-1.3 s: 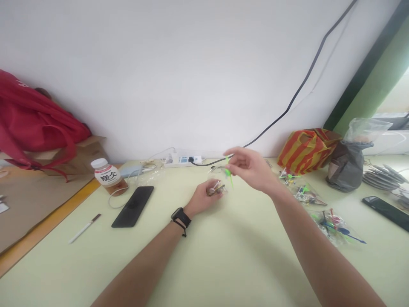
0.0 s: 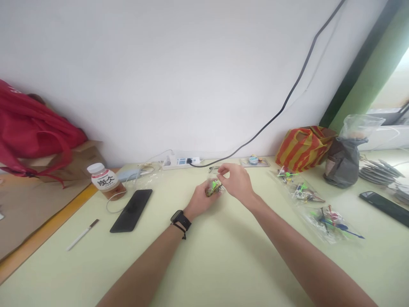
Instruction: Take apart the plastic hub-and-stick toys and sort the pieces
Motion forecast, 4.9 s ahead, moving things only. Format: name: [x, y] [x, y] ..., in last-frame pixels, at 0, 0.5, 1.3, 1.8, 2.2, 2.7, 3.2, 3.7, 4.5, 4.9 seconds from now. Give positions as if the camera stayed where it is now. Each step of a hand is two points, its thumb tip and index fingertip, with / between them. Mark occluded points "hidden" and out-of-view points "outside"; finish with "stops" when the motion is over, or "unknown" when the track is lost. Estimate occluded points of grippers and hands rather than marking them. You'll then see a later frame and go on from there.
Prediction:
left hand: [221, 193]/[220, 184] [221, 192]/[220, 186] [225, 193]/[225, 192] [223, 191]/[224, 187] [225, 195]/[224, 179] [215, 181]/[218, 177] [206, 175]/[207, 171] [208, 177]/[205, 172] [205, 177]/[205, 173] [204, 178]/[206, 177]
right hand: [221, 175]/[219, 175] [217, 185]/[222, 188] [223, 193]/[225, 189] [218, 190]/[223, 188] [220, 183]/[222, 180] [223, 179]/[224, 181] [226, 175]/[223, 172] [223, 177]/[221, 170] [227, 175]/[224, 174] [228, 175]/[225, 176]

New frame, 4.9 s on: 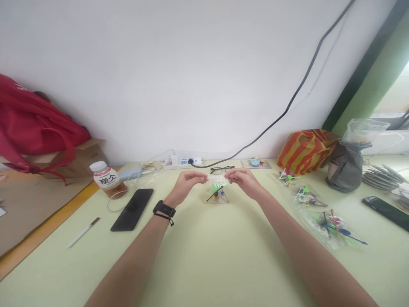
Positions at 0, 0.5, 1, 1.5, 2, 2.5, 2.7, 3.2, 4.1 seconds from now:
right hand: [230, 177]/[226, 177] [225, 177]/[225, 175] [229, 180]/[225, 180] [226, 180]/[226, 175] [229, 180]/[225, 177] [225, 181]/[223, 180] [222, 181]/[221, 181] [223, 177]/[223, 180] [226, 180]/[221, 177]

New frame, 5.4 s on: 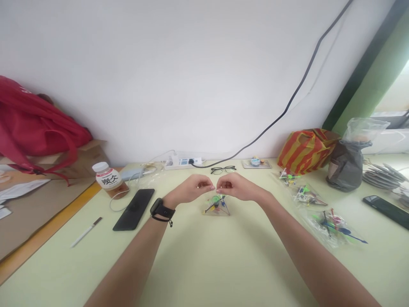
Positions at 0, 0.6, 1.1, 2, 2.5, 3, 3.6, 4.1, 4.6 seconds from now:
small clear zip bag: [217, 204] [218, 206] [215, 197] [218, 199] [217, 203] [222, 200] [249, 191] [266, 184] [266, 184]
left hand: [215, 188]/[213, 192] [213, 193]/[212, 195] [207, 185]/[208, 183] [211, 188]/[210, 188] [216, 191]/[215, 194] [210, 187]/[209, 187] [214, 194]/[213, 196] [212, 193]/[214, 185] [214, 219]/[210, 200]
right hand: [218, 192]/[220, 195] [221, 194]/[222, 195] [223, 184]/[220, 182] [222, 186]/[222, 188] [219, 190]/[220, 190] [224, 187]/[227, 190] [258, 189]/[252, 187] [223, 199]/[221, 186] [231, 221]/[230, 202]

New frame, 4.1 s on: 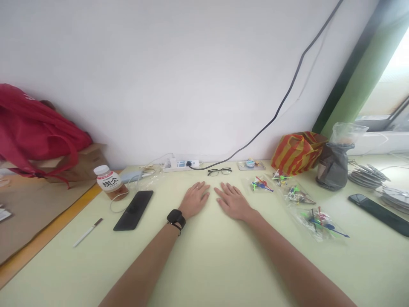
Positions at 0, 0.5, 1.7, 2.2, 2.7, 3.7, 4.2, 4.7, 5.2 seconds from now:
small clear zip bag: [259, 184] [259, 184] [259, 184] [259, 184] [259, 184] [219, 215] [233, 217] [248, 192] hidden
white plastic hub: hidden hidden hidden hidden hidden hidden hidden [226, 232] [217, 222]
white plastic stick: hidden hidden hidden hidden hidden hidden hidden [225, 231] [216, 228]
left hand: [209, 194]/[211, 187] [211, 218]/[207, 201] outside unknown
right hand: [219, 199]/[217, 187] [226, 220]/[225, 203] [264, 287]/[257, 254] [265, 288]/[258, 255] [268, 279]/[260, 254] [230, 207]/[233, 213] [239, 198]/[240, 200] [258, 185]/[257, 185] [226, 216]/[222, 215]

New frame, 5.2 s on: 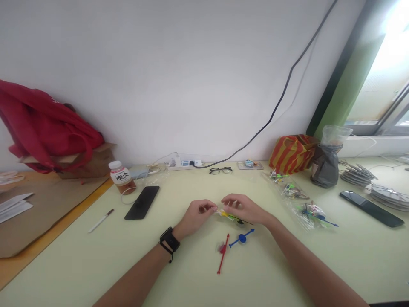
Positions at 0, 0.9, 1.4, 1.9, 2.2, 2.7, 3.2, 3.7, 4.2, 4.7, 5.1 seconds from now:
green plastic hub: [238, 220] [238, 220] [238, 220] [238, 220] [238, 220] [238, 220] [238, 220] [238, 220] [238, 220] [229, 196] [216, 184]
green plastic stick: hidden hidden hidden hidden hidden [230, 205] [230, 205] [230, 205] [230, 205] [232, 199] [217, 187]
white plastic hub: [219, 211] [204, 206] [201, 201] [198, 193] [194, 204] [188, 222] [191, 196] hidden hidden hidden hidden
white plastic stick: [219, 216] [204, 209] [201, 205] [199, 189] [205, 191] hidden hidden hidden [218, 192] stops
yellow plastic hub: [224, 213] [206, 198] [212, 205] [218, 213] [218, 213] [212, 208] [204, 191] [204, 195] [204, 203] [203, 199] [202, 199]
yellow plastic stick: hidden hidden hidden [218, 214] [218, 214] [211, 208] [204, 189] [205, 194] [221, 192] [223, 197] [223, 197]
left hand: [218, 208]/[219, 211] [203, 195]/[202, 190] [201, 191]/[196, 190] [200, 195]/[201, 194] [198, 196]/[198, 197] [199, 210]/[191, 212] [198, 199]/[197, 190] [204, 200]/[204, 197] [205, 205]/[208, 202] [202, 202]/[206, 199] [201, 201]/[205, 199]
right hand: [227, 205]/[223, 205] [207, 208]/[206, 206] [197, 205]/[199, 204] [198, 194]/[201, 190] [208, 194]/[205, 193] [215, 217]/[218, 213] [203, 197]/[205, 193] [205, 199]/[205, 196] [222, 195]/[221, 191] [233, 205]/[230, 204] [216, 195]/[218, 191]

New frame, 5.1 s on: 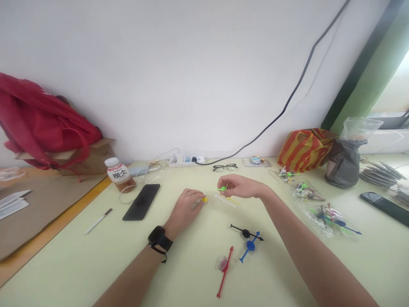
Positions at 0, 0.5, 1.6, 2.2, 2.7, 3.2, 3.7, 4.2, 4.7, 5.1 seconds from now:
green plastic hub: [222, 189] [206, 189] [199, 211] [197, 203] stops
green plastic stick: [223, 190] [207, 187] [228, 194] [228, 197] stops
red hub-and-stick toy: [224, 266] [224, 266] [224, 266] [224, 266] [224, 266] [224, 266] [224, 266] [224, 266] [225, 259] [225, 251]
black plastic hub: [245, 234] [245, 234] [245, 234] [246, 228] [239, 220] [219, 192] [208, 195] [207, 207] stops
black plastic stick: [246, 233] [246, 233] [246, 233] [251, 232] [242, 221] [221, 193] [208, 191] [215, 193] [217, 197] [217, 197]
left hand: [204, 201]/[208, 199] [204, 195]/[204, 185] [202, 215]/[202, 213] [201, 209]/[205, 197] [200, 204]/[205, 195] [203, 202]/[206, 190] [208, 200]/[209, 200] [209, 211]/[213, 209] [201, 207]/[207, 195] [206, 207]/[209, 195]
right hand: [220, 196]/[222, 192] [202, 184]/[205, 188] [226, 195]/[224, 193] [246, 229]/[240, 222] [243, 226]/[231, 213] [222, 195]/[218, 193] [209, 199]/[210, 197] [222, 202]/[220, 202] [226, 265]/[222, 258] [230, 266]/[227, 249]

